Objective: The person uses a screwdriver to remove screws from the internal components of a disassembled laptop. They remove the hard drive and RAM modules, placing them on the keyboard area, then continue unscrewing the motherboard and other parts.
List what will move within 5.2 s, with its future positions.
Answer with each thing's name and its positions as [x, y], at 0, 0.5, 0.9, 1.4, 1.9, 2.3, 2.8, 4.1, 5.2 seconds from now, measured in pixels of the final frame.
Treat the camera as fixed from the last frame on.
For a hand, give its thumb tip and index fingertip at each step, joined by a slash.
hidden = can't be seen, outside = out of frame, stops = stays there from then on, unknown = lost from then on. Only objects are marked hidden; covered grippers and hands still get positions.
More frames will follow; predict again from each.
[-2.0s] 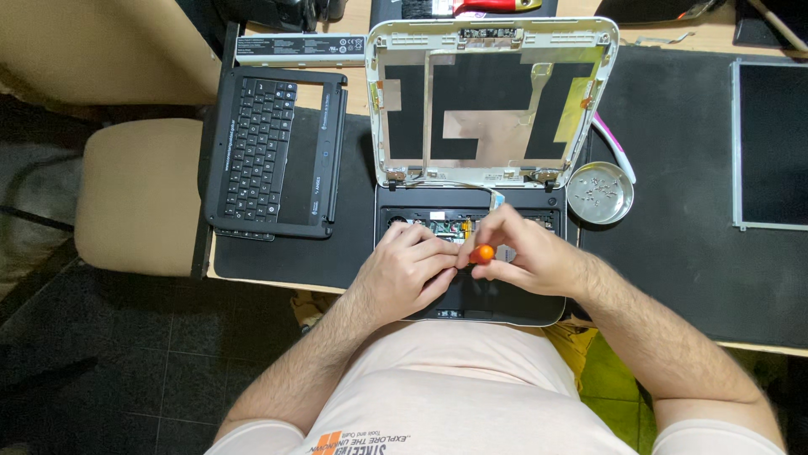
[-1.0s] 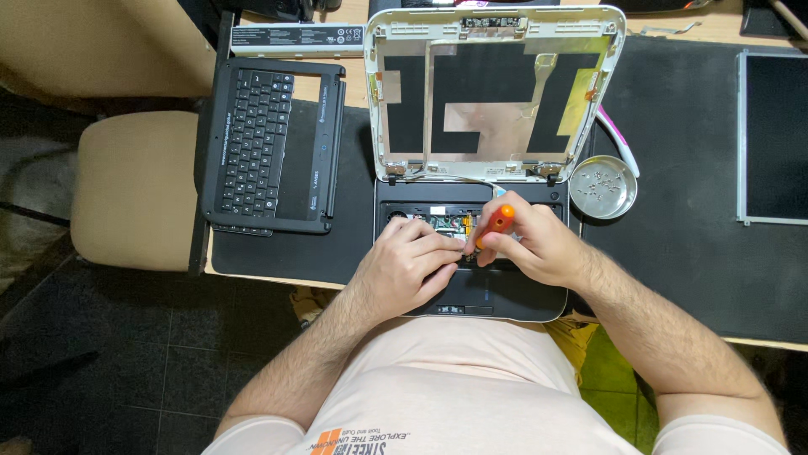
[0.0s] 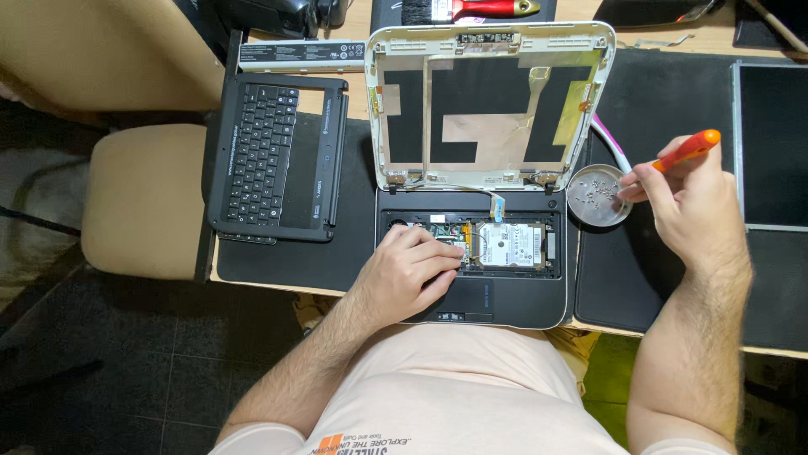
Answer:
orange-red screwdriver: [675, 157] [608, 210] [483, 255] [488, 263] [504, 261] [512, 252] [590, 198] [575, 225] [509, 233]
small wireless card: hidden [460, 250] [460, 250] [462, 252] [457, 252] [355, 220] hidden [352, 223] [352, 223]
left hand: [456, 270]/[461, 262] [453, 266]/[458, 257] [455, 259]/[460, 243] [458, 256]/[461, 245] [456, 261]/[455, 252] [351, 227]/[353, 219] [359, 228]/[366, 219] [433, 253]/[447, 241] [461, 262]/[460, 242]
right hand: [642, 165]/[664, 160] [569, 223]/[581, 221] [471, 266]/[483, 249] [475, 266]/[483, 252] [468, 273]/[491, 254] [477, 252]/[503, 249] [548, 194]/[561, 226] [536, 235]/[575, 231] [498, 235]/[508, 231]

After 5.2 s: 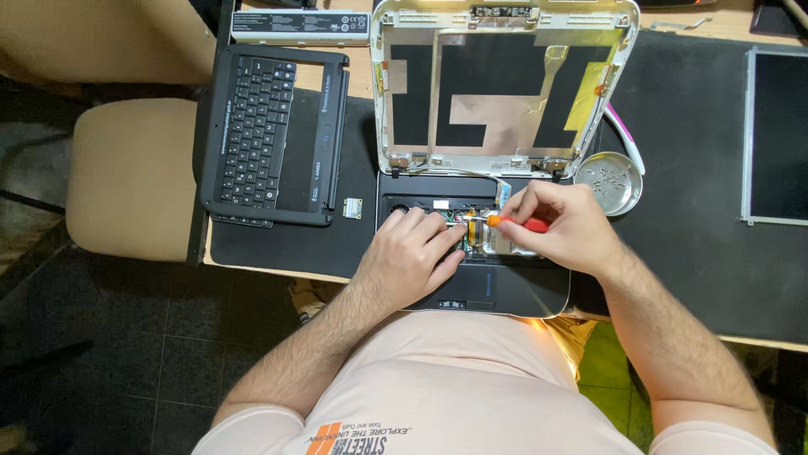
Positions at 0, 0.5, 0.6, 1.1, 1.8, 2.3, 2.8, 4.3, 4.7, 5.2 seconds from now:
right hand: [503, 224]/[514, 220] [496, 227]/[494, 218] [494, 225]/[494, 217] [495, 224]/[493, 218] [497, 223]/[493, 219] [496, 222]/[498, 215] [501, 210]/[499, 210] [493, 216]/[490, 210] [498, 217]/[497, 213] [491, 222]/[493, 218]

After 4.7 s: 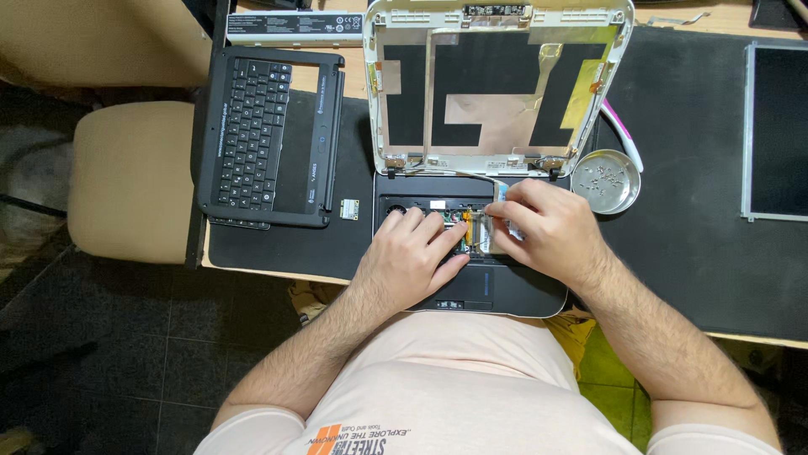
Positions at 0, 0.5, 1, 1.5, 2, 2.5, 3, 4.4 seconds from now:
right hand: [495, 216]/[494, 212] [489, 221]/[490, 218] [489, 231]/[492, 229] [505, 228]/[500, 221] [579, 221]/[566, 212] [544, 231]/[563, 247] [554, 222]/[561, 248] [521, 274]/[528, 194]

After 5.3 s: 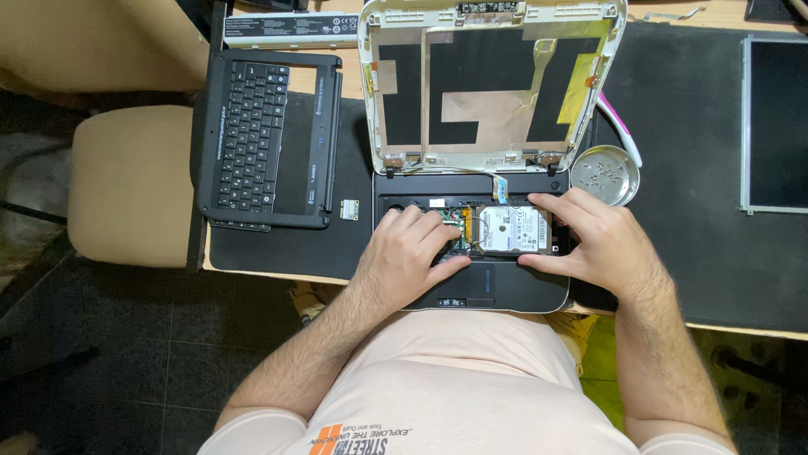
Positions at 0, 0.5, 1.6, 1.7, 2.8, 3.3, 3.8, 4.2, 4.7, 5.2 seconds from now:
orange-red screwdriver: hidden hidden hidden [511, 250] [488, 256] [500, 248] [486, 240] [489, 236] [484, 234] [481, 227]
left hand: [469, 259]/[454, 236] [470, 266]/[460, 251] [472, 284]/[459, 253] [472, 283]/[459, 254] [473, 282]/[458, 256] [472, 280]/[458, 256] stops
right hand: [526, 251]/[530, 197] [554, 244]/[526, 213] [531, 249]/[505, 224] [516, 253]/[497, 225] [474, 267]/[466, 253] [482, 273]/[484, 249] [493, 242]/[468, 249] [493, 231]/[462, 237] [487, 238]/[469, 236] [482, 229]/[461, 227]

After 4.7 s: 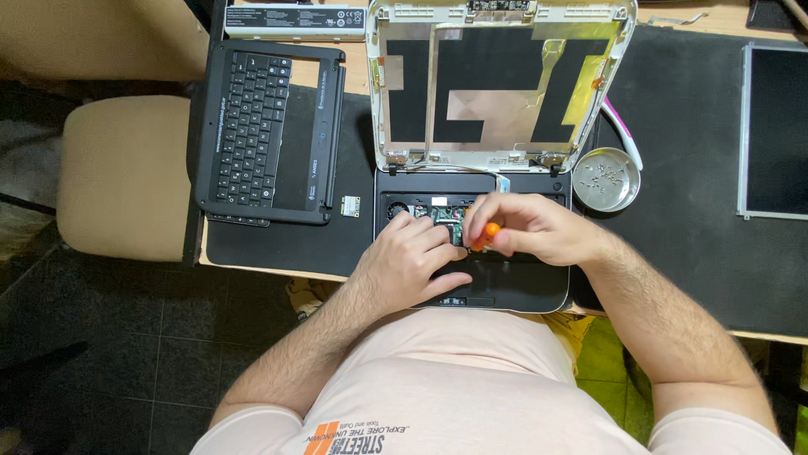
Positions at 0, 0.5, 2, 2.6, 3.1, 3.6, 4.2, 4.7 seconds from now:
orange-red screwdriver: [486, 235] [483, 228] [581, 204] [548, 227] [582, 220] [675, 243] [519, 196] [516, 213]
hard drive in caddy: [511, 228] [511, 228] [511, 228] [511, 228] [515, 231] [583, 268] [449, 236] [282, 168]
left hand: [472, 279]/[453, 259] [472, 276]/[458, 257] [467, 269]/[458, 255] [471, 273]/[458, 258] [471, 273]/[457, 258] [471, 274]/[454, 258] [443, 266]/[429, 235] [299, 198]/[265, 190]
right hand: [489, 239]/[471, 236] [484, 230]/[463, 228] [593, 218]/[589, 220] [548, 232]/[559, 232] [533, 232]/[571, 244] [610, 257]/[650, 266] [484, 224]/[506, 226] [478, 206]/[507, 216]

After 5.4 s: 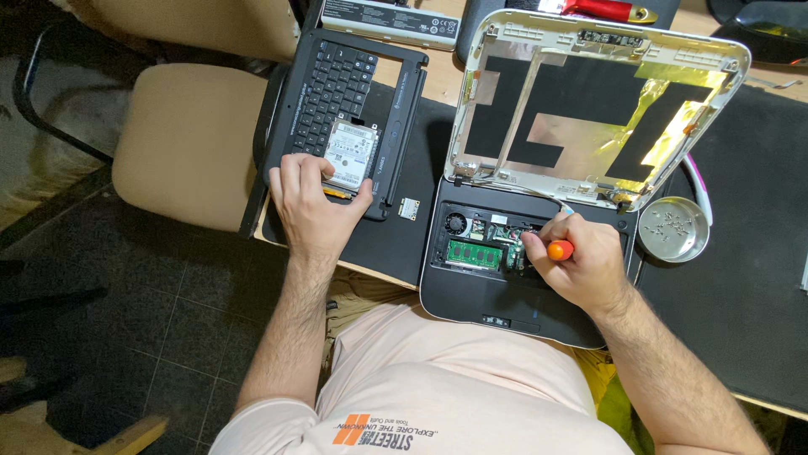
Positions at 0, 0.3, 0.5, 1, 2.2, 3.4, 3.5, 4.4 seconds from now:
orange-red screwdriver: [559, 250] [554, 252] [551, 251] [547, 255] [546, 259] [553, 259] [555, 256] [607, 239]
small wireless card: [409, 209] [409, 209] [409, 209] [410, 208] hidden [362, 168] stops
left hand: [358, 184]/[329, 175] [378, 189]/[336, 163] [396, 197]/[356, 153] [411, 216]/[405, 196] [364, 183]/[365, 165] [427, 230]/[423, 248] [429, 232]/[427, 246] [432, 244]/[437, 253]
right hand: [529, 234]/[553, 249] [527, 236]/[549, 252] [526, 234]/[549, 251] [526, 235]/[549, 254] [526, 238]/[551, 256] [532, 249]/[544, 257] [534, 247]/[543, 257] [602, 246]/[562, 238]

